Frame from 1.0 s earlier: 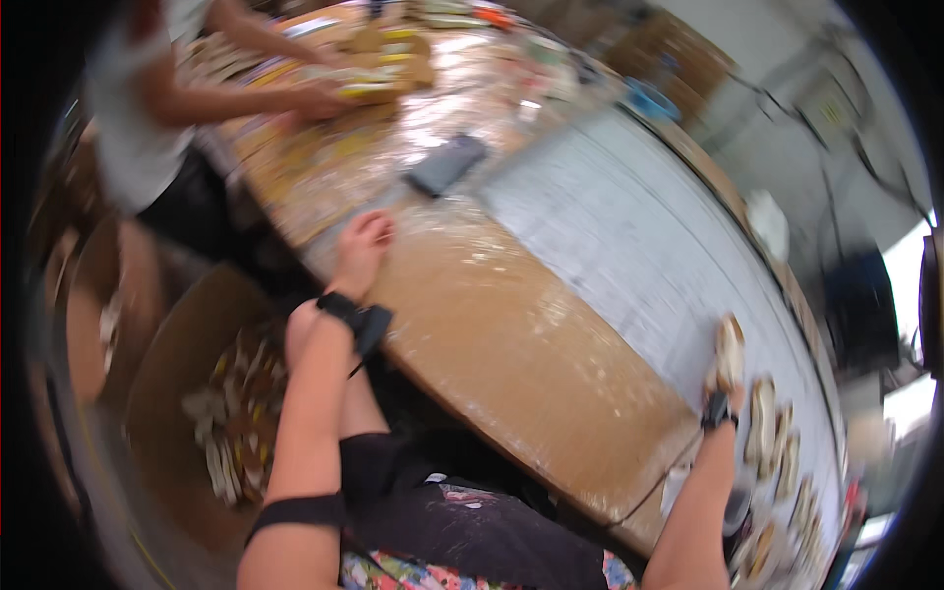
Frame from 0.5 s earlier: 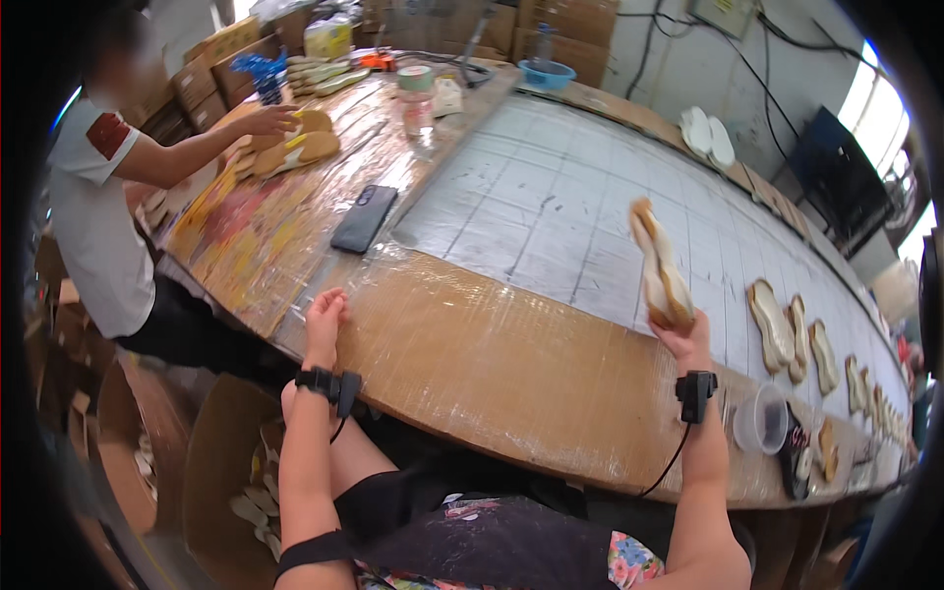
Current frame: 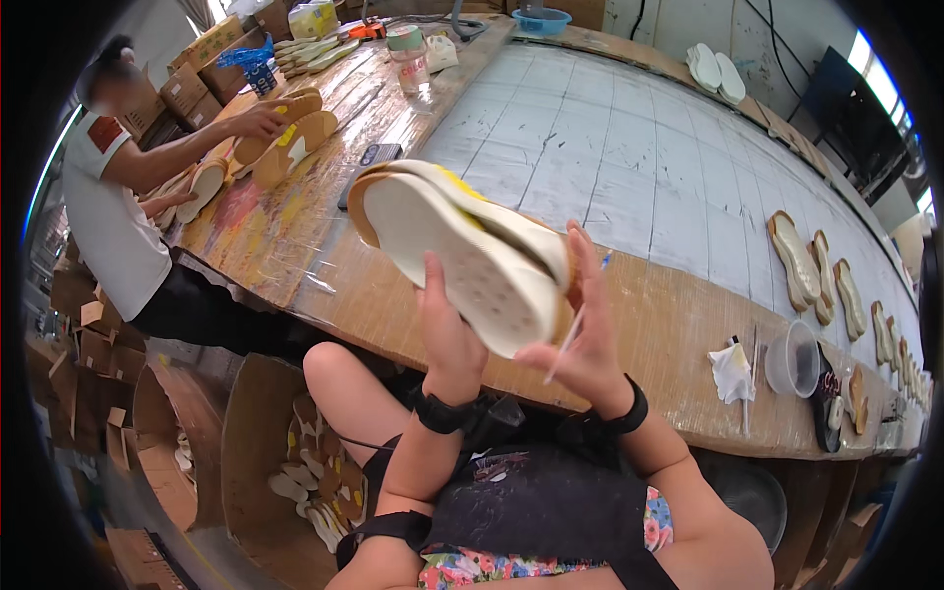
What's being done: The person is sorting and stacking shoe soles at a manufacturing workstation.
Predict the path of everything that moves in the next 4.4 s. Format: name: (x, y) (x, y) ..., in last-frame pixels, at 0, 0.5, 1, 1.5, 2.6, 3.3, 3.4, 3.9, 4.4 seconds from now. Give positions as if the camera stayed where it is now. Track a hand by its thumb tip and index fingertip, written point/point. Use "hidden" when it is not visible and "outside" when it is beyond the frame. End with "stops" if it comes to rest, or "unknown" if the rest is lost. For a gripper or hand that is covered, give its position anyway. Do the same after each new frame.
pair of cream, tan and yellow shoe soles: (460, 254) (444, 283) (439, 308) (485, 309) (305, 127) stops
thin pen with blue tip: (578, 319) (567, 355) (567, 381) (526, 357) hidden hidden hidden hidden hidden
left hand: (433, 250)/(455, 226) (408, 286)/(436, 249) (422, 309)/(462, 267) (432, 310)/(404, 288) (393, 326)/(400, 318) (390, 332)/(394, 325) (383, 332)/(385, 326) (370, 338)/(373, 332) (381, 340)/(382, 334)
right hand: (513, 346)/(575, 232) (519, 373)/(535, 297) (524, 411)/(535, 339) (487, 378)/(498, 298) (268, 221)/(279, 228) (565, 217)/(568, 189) (542, 218)/(545, 189) (348, 481)/(320, 491) (508, 488)/(469, 510)

